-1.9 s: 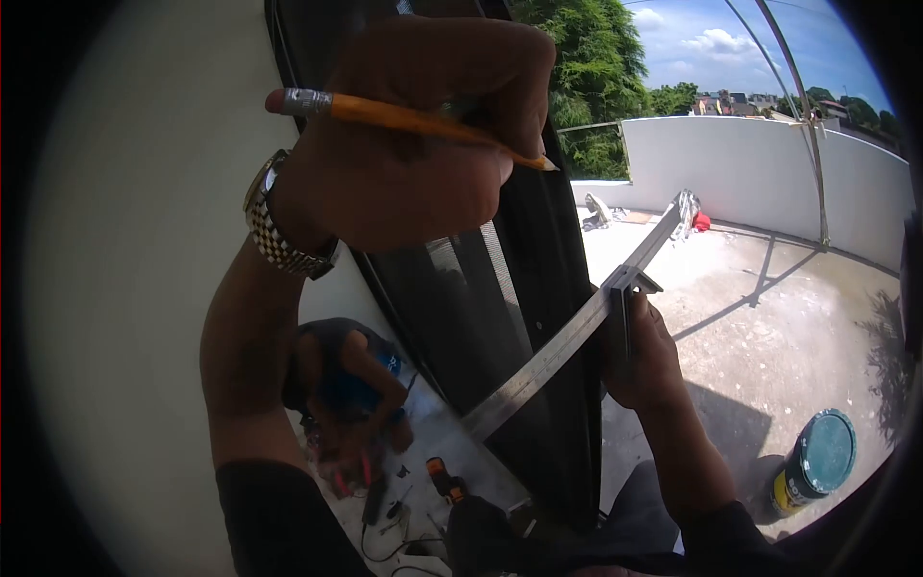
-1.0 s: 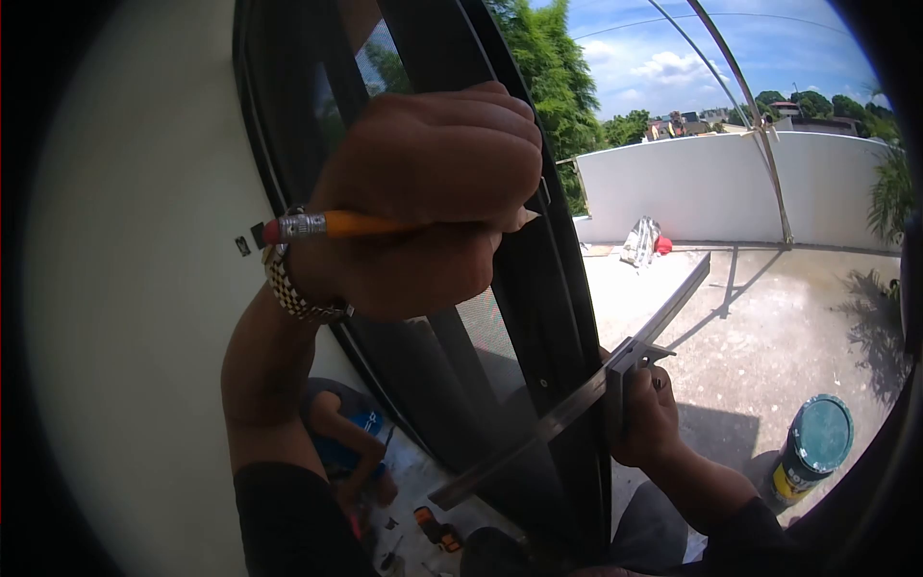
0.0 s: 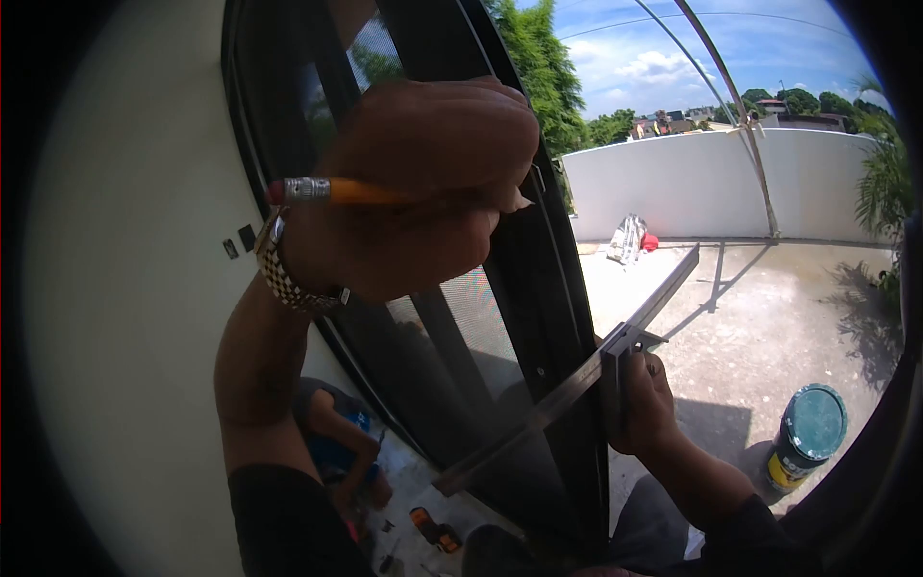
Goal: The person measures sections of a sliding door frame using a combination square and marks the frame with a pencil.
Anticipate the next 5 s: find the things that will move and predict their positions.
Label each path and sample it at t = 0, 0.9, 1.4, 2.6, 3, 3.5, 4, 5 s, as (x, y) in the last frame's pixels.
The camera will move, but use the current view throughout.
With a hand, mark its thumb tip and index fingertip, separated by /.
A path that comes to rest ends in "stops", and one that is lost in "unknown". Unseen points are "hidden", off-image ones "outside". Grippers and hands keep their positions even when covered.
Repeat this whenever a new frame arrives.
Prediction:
orange pencil: (387, 193) outside outside hidden hidden hidden hidden hidden
metal combination square: (609, 361) (740, 386) outside hidden hidden outside outside outside
black-framed sliding screen door: (476, 332) (365, 20) outside hidden hidden hidden hidden hidden
left hand: (497, 209)/(481, 215) (378, 12)/outside outside unknown
right hand: (622, 361)/(584, 361) (760, 391)/(741, 414) unknown

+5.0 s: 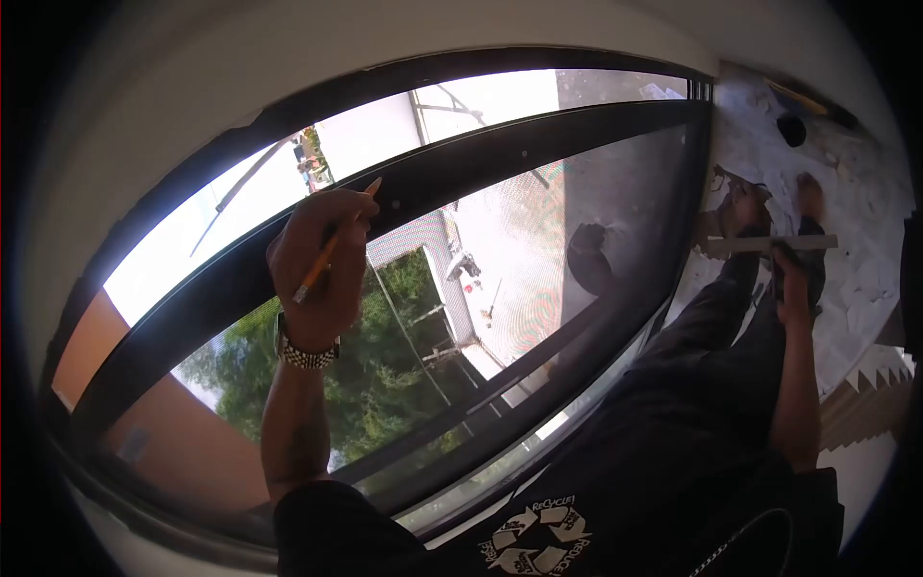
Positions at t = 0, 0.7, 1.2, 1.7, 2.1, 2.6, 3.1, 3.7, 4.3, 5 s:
orange pencil: (335, 241) (329, 185) (327, 163) (334, 170) (324, 178) (358, 126) (361, 134) (355, 133) (360, 137) hidden
metal combination square: (774, 245) (782, 248) (780, 245) (782, 245) (787, 246) (784, 246) (788, 248) (789, 249) (789, 249) (857, 291)
black-framed sliding screen door: (425, 310) (450, 307) (457, 298) (450, 299) (445, 308) (447, 308) (447, 308) (447, 308) (447, 308) (430, 375)
left hand: (355, 223)/(360, 201) (355, 160)/(358, 132) (359, 138)/(363, 107) (364, 150)/(369, 123) (357, 158)/(360, 134) (384, 109)/(383, 111) (376, 132)/(384, 126) (369, 125)/(379, 125) (378, 121)/(385, 127) (458, 247)/(460, 212)
right hand: (778, 252)/(774, 246) (785, 254)/(782, 249) (783, 252)/(779, 247) (784, 252)/(780, 250) (790, 252)/(786, 250) (789, 255)/(785, 246) (791, 255)/(786, 255) (792, 255)/(788, 254) (793, 256)/(787, 255) (855, 303)/(860, 284)

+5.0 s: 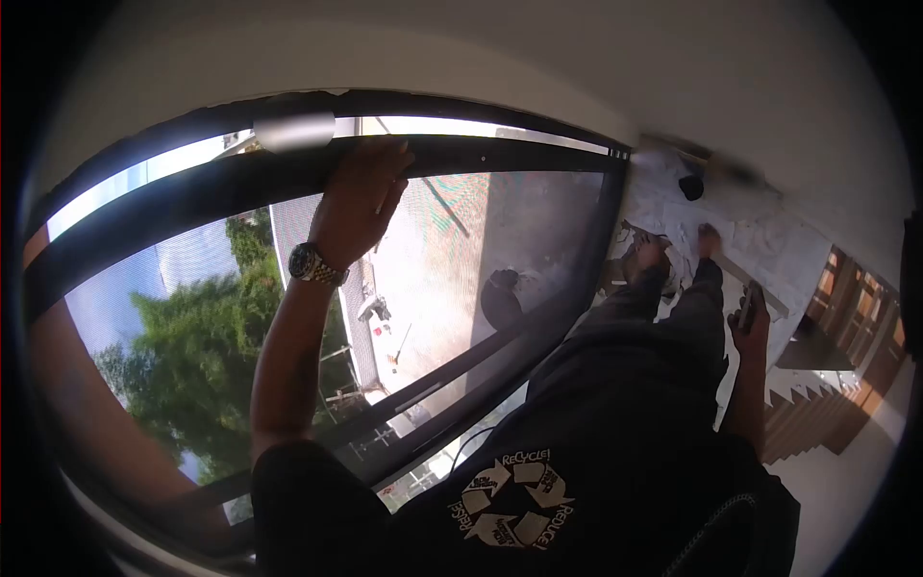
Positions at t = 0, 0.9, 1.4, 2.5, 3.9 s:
orange pencil: hidden (406, 480) outside hidden (414, 270)
metal combination square: (747, 291) hidden hidden hidden (565, 143)
black-framed sliding screen door: (353, 288) (352, 472) (352, 472) (371, 316) (351, 375)
left hand: (400, 183)/(407, 158) (386, 482)/(388, 471) outside (366, 234)/(326, 212) (408, 264)/(391, 253)
right hand: (745, 300)/(750, 287) (746, 158)/(750, 153) (705, 141)/(710, 135) (674, 158)/(682, 150) (559, 158)/(563, 154)

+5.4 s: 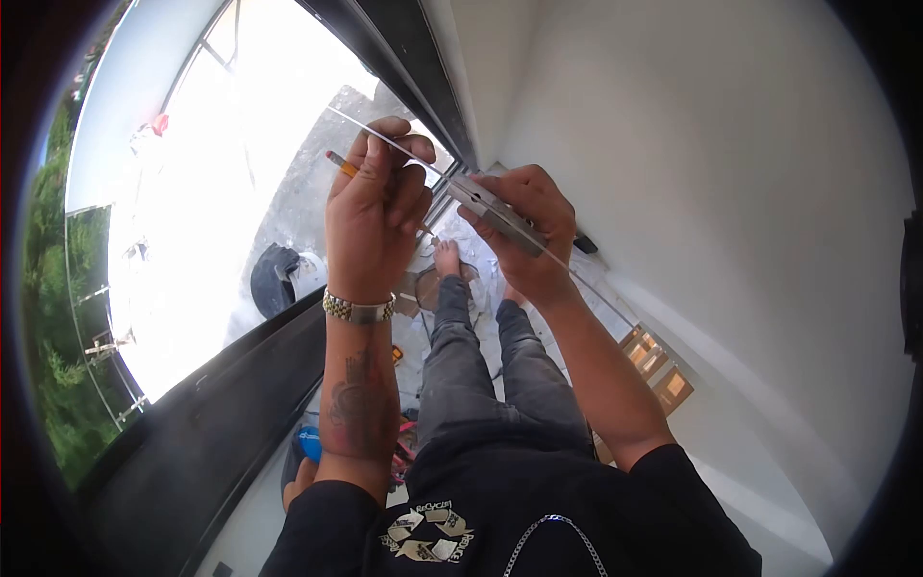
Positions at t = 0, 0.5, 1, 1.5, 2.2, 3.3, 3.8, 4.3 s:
orange pencil: (361, 177) (312, 86) (311, 62) hidden hidden (355, 162) (395, 313) (403, 373)
metal combination square: (479, 205) (472, 76) (462, 58) (456, 55) (415, 61) (433, 206) (513, 329) (445, 344)
left hand: (372, 139)/(405, 126) (309, 44)/(341, 32) (323, 23)/(356, 40) (310, 23)/(345, 31) (302, 21)/(336, 34) (361, 129)/(391, 120) (415, 304)/(417, 312) (448, 382)/(453, 351)
right hand: (465, 217)/(472, 185) (418, 99)/(440, 91) (421, 82)/(452, 69) (414, 76)/(445, 73) (411, 74)/(442, 73) (433, 234)/(443, 202) (503, 337)/(506, 318) (477, 389)/(468, 370)

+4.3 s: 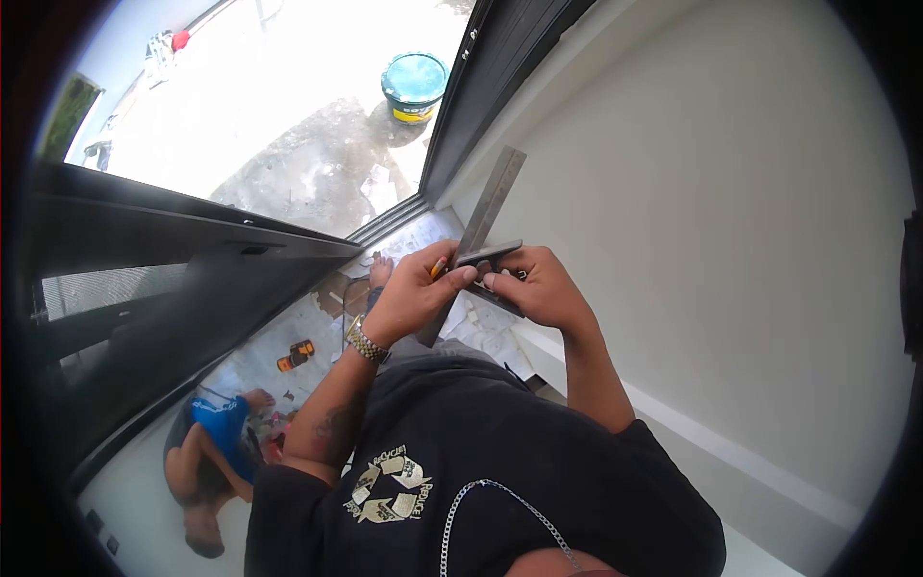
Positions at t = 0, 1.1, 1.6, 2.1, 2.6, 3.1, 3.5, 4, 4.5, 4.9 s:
metal combination square: (476, 252) (479, 287) (526, 318) (565, 336) (547, 327) (500, 247) (525, 251) (515, 240) (463, 203) (484, 187)
black-framed sliding screen door: (166, 296) (166, 296) (166, 296) (88, 309) (62, 351) hidden hidden hidden hidden (308, 269)
left hand: (472, 274)/(472, 264) (467, 317)/(463, 289) (503, 272)/(512, 257) (316, 226)/(309, 227) (299, 233)/(292, 225) (279, 152)/(275, 155) (296, 120)/(297, 125) (315, 128)/(313, 131) (397, 38)/(400, 42) (393, 18)/(393, 22)
right hand: (490, 279)/(482, 273) (454, 334)/(445, 316) (497, 340)/(500, 328) (549, 336)/(553, 331) (542, 327)/(552, 316) (483, 255)/(496, 235) (499, 255)/(516, 246) (497, 243)/(513, 233) (456, 185)/(469, 191) (463, 167)/(485, 173)

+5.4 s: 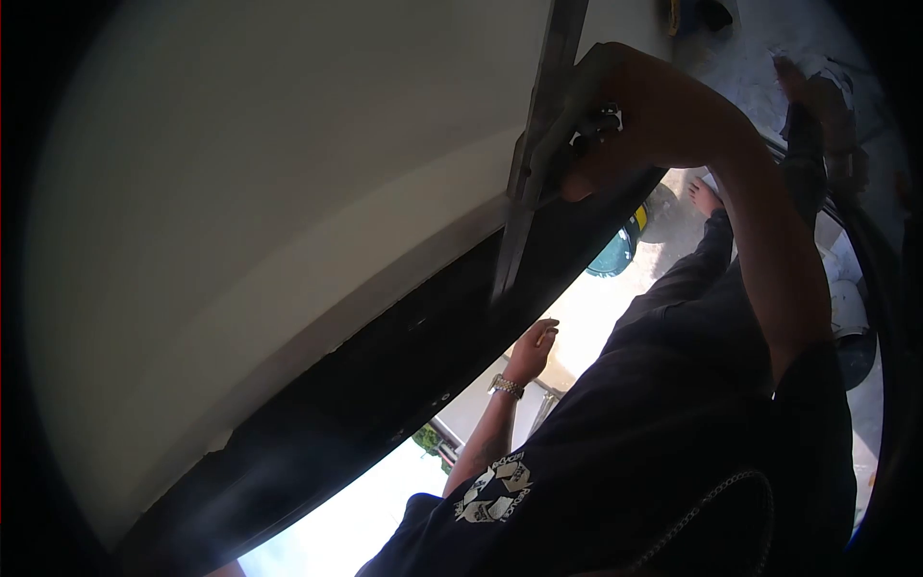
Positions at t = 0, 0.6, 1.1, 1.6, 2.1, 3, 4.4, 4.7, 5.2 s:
orange pencil: hidden (578, 308) hidden hidden hidden (546, 437) hidden hidden hidden
metal combination square: (541, 144) (524, 147) (543, 155) (788, 202) (814, 249) (560, 291) (542, 294) (531, 293) (524, 300)
left hand: (552, 333)/(555, 325) (583, 338)/(584, 320) (550, 344)/(555, 332) (682, 303)/(698, 269) (793, 266)/(792, 232) (565, 405)/(533, 397) (534, 403)/(532, 388) (532, 401)/(524, 379) (530, 408)/(534, 408)
right hand: (571, 197)/(545, 155) (562, 192)/(535, 148) (584, 180)/(550, 125) (799, 187)/(783, 209) (820, 259)/(795, 318) (593, 296)/(610, 258) (572, 306)/(575, 269) (571, 308)/(576, 267) (567, 314)/(575, 272)

